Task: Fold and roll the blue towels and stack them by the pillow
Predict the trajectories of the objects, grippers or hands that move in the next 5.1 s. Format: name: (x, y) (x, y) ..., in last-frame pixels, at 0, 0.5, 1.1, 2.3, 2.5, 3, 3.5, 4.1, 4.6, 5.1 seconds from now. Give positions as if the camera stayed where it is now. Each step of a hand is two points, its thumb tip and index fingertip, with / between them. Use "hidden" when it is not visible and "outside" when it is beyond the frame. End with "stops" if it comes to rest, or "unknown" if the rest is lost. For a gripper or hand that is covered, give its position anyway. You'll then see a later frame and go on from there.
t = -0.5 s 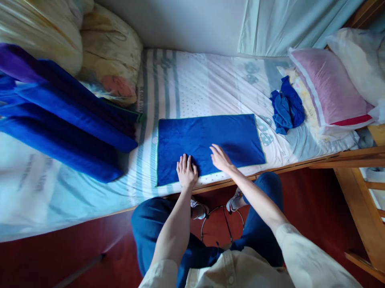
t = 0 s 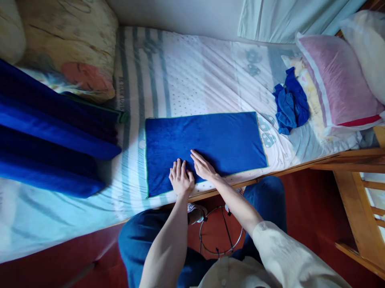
left hand: (188, 170)/(185, 159) (188, 170)/(185, 159) (189, 170)/(185, 159) (205, 163)/(203, 152) (213, 155)/(214, 145) (155, 165)/(161, 157) (205, 155)/(209, 145) (155, 137)/(154, 129) (173, 129)/(167, 120) (194, 151)/(190, 140)
right hand: (195, 162)/(188, 153) (232, 152)/(229, 143) (261, 146)/(260, 139) (211, 162)/(212, 151) stops

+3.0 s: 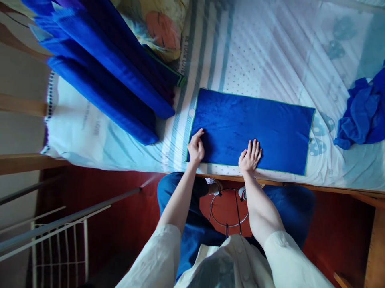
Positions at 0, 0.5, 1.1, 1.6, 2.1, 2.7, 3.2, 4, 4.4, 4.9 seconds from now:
left hand: (199, 137)/(205, 131) (244, 143)/(250, 134) (204, 109)/(204, 102) (221, 106)/(218, 95) (234, 135)/(233, 123) stops
right hand: (246, 150)/(249, 140) (245, 150)/(249, 140) (246, 151)/(249, 140) (245, 152)/(249, 140) (245, 151)/(248, 140) (232, 139)/(232, 128) (271, 134)/(270, 124) (242, 119)/(241, 108) (261, 119)/(262, 108) (293, 116)/(300, 105)

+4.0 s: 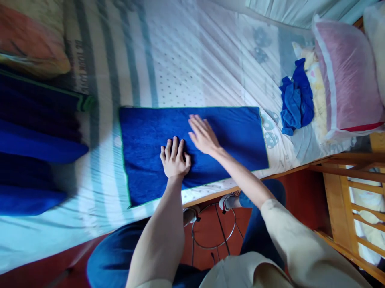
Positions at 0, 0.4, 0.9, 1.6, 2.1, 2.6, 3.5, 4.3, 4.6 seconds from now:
blue towel with green trim: (196, 150) (196, 150) (196, 150) (196, 150) (196, 150) (196, 150) (196, 150) (210, 144) (211, 144)
left hand: (189, 153)/(184, 138) (187, 153)/(183, 139) (188, 154)/(183, 138) (188, 153)/(183, 138) (193, 158)/(184, 144) (198, 182)/(192, 167) (204, 151)/(207, 143) (215, 111)/(212, 102) (216, 105)/(210, 104)
right hand: (192, 132)/(188, 120) (215, 126)/(212, 114) (245, 116)/(247, 105) (249, 147)/(251, 136) (248, 146)/(251, 135) (253, 146)/(256, 137) (214, 186)/(213, 184) (214, 180)/(213, 181) (215, 179)/(213, 181)

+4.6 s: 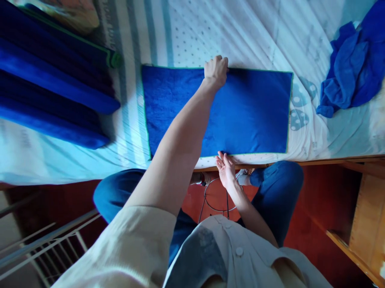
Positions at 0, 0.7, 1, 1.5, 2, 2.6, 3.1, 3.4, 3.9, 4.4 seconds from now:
blue towel with green trim: (219, 111) (229, 156) outside hidden hidden hidden hidden outside (210, 137) (223, 139)
left hand: (235, 68)/(229, 68) (214, 59)/(213, 50) (114, 88)/(122, 77) unknown
right hand: (223, 153)/(222, 154) (250, 181)/(249, 181) (303, 217)/(292, 205) outside unknown

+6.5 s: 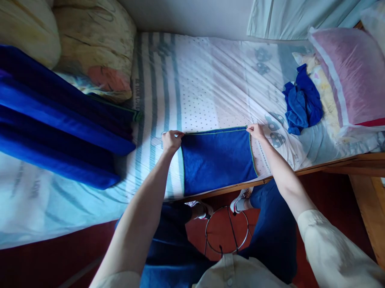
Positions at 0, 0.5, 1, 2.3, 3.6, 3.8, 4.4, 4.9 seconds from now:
blue towel with green trim: (217, 160) (218, 159) (217, 155) (217, 152) (217, 152) (217, 152) (217, 152) (219, 153)
left hand: (182, 134)/(183, 134) (183, 134)/(183, 133) (185, 129)/(182, 125) (211, 169)/(206, 157) (194, 172)/(186, 160) (193, 183)/(187, 172) (185, 188)/(187, 183) (187, 179)/(187, 183)
right hand: (246, 129)/(245, 130) (245, 126)/(244, 125) (239, 124)/(241, 122) (223, 165)/(223, 153) (243, 159)/(244, 148) (251, 172)/(250, 162) (255, 172)/(254, 170) (255, 175)/(258, 177)

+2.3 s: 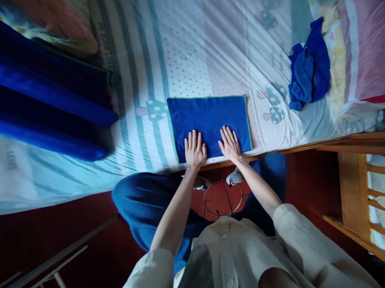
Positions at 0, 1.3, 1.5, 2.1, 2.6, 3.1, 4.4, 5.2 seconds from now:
blue towel with green trim: (210, 126) (210, 126) (210, 126) (210, 126) (215, 128) (216, 132) stops
left hand: (206, 144)/(201, 132) (189, 146)/(180, 135) (188, 158)/(182, 147) (181, 161)/(183, 157) (183, 153)/(183, 158) (186, 159)/(186, 157) (176, 154)/(177, 154) (177, 156)/(179, 157)
right hand: (219, 141)/(220, 128) (240, 136)/(241, 124) (247, 148)/(247, 138) (251, 149)/(250, 147) (251, 152)/(255, 153) (252, 155)/(250, 155) (248, 145)/(253, 149) (247, 145)/(250, 151)

